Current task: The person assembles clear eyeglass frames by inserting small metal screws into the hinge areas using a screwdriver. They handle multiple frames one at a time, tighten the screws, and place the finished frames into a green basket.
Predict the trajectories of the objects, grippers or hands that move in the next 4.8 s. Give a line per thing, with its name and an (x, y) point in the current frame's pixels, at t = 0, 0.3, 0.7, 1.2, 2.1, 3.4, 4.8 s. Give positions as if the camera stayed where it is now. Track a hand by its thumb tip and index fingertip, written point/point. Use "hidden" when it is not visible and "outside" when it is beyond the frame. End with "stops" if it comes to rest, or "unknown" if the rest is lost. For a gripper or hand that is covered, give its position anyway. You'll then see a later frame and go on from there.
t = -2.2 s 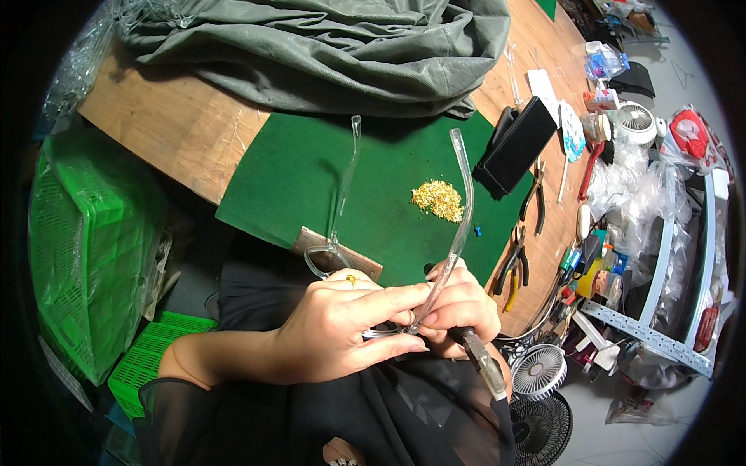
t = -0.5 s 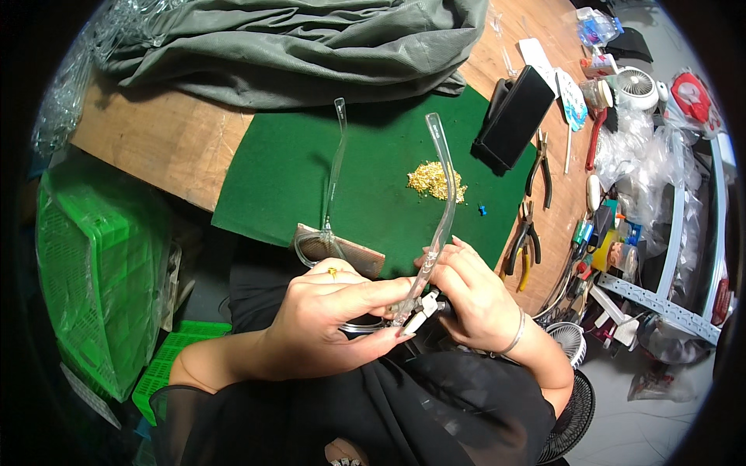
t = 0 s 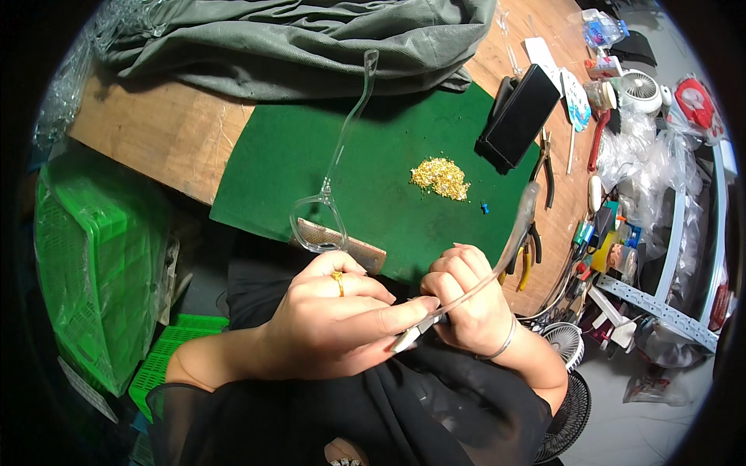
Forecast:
clear eyeglass frame: (343, 242) (338, 244) (341, 238) (366, 270) (142, 167) (166, 164) (166, 164)
clear eyeglass frame: hidden hidden hidden hidden hidden (324, 204) (368, 237)
black-handled pliers with white padded jaws: (428, 320) (421, 322) (427, 310) (449, 229) (441, 228) (427, 197) (481, 333)
left hand: (400, 340)/(422, 307) (398, 352)/(420, 309) (396, 332)/(422, 292) (387, 325)/(395, 228) (220, 120)/(211, 101) (351, 288)/(366, 216) (412, 349)/(422, 247)
right hand: (425, 304)/(426, 282) (418, 297)/(426, 286) (420, 298)/(423, 275) (425, 246)/(429, 228) (419, 242)/(425, 227) (428, 209)/(434, 197) (414, 313)/(430, 302)

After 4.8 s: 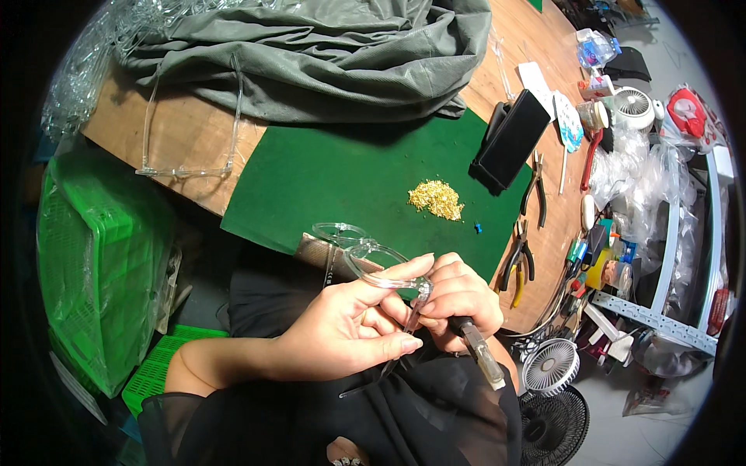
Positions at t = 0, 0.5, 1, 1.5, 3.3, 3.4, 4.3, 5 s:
clear eyeglass frame: (368, 249) (370, 249) (370, 250) (368, 245) (359, 226) (359, 226) (277, 219) (252, 278)
black-handled pliers with white padded jaws: (471, 336) (473, 334) (473, 328) (439, 312) (422, 305) (422, 305) (382, 318) (374, 313)
left hand: (407, 352)/(417, 259) (406, 356)/(420, 262) (400, 357)/(417, 264) (392, 348)/(416, 274) (397, 342)/(412, 271) (396, 341)/(410, 271) (368, 304)/(359, 229) (380, 292)/(367, 252)
right hand: (409, 318)/(424, 307) (408, 323)/(423, 308) (406, 324)/(421, 308) (427, 319)/(423, 292) (421, 308)/(415, 273) (421, 308)/(415, 273) (368, 366)/(345, 362) (359, 355)/(359, 375)

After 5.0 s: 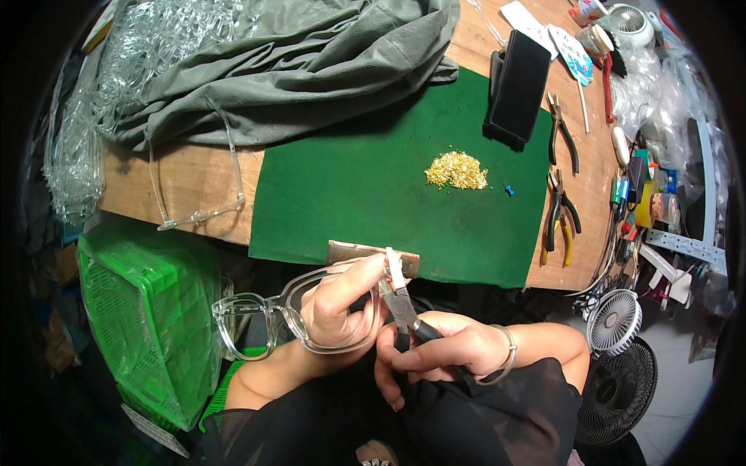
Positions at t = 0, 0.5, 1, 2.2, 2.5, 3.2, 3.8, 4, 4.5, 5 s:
clear eyeglass frame: (275, 304) (276, 310) (274, 295) (279, 289) (262, 247) (366, 249) (370, 264) (371, 265) (380, 259) (338, 249)
black-handled pliers with white padded jaws: (403, 312) (394, 308) (386, 309) (377, 304) (395, 316) (469, 245) (464, 235) (473, 249) (477, 241) (493, 212)
left hand: (409, 287)/(378, 254) (394, 275)/(366, 255) (392, 272)/(366, 246) (391, 267)/(363, 250) (376, 255)/(300, 203) (398, 322)/(386, 220) (422, 328)/(402, 231) (422, 329)/(403, 233) (422, 329)/(417, 235) (393, 307)/(371, 220)
right hand: (393, 359)/(398, 377) (390, 354)/(397, 373) (368, 343)/(379, 378) (355, 335)/(373, 365) (393, 351)/(370, 353) (425, 271)/(412, 260) (424, 267)/(415, 272) (427, 277)/(416, 273) (429, 269)/(422, 274) (465, 226)/(469, 218)

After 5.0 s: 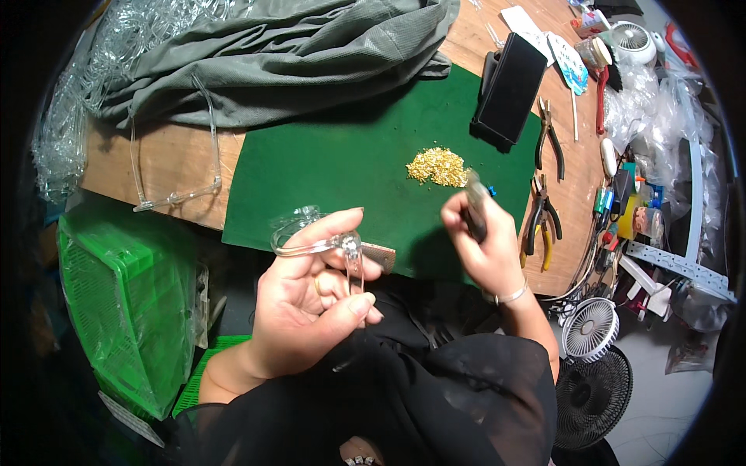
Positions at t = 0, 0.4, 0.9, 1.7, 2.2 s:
clear eyeglass frame: (310, 239) (313, 242) (343, 246) (356, 256) (352, 250)
black-handled pliers with white padded jaws: (474, 211) (437, 182) (480, 198) (486, 320) (488, 315)
left hand: (365, 303)/(347, 210) (378, 314)/(352, 213) (390, 311)/(384, 225) (415, 340)/(419, 244) (416, 341)/(421, 248)
right hand: (445, 224)/(449, 215) (439, 196)/(442, 183) (445, 213)/(444, 212) (410, 310)/(423, 292) (406, 313)/(425, 293)

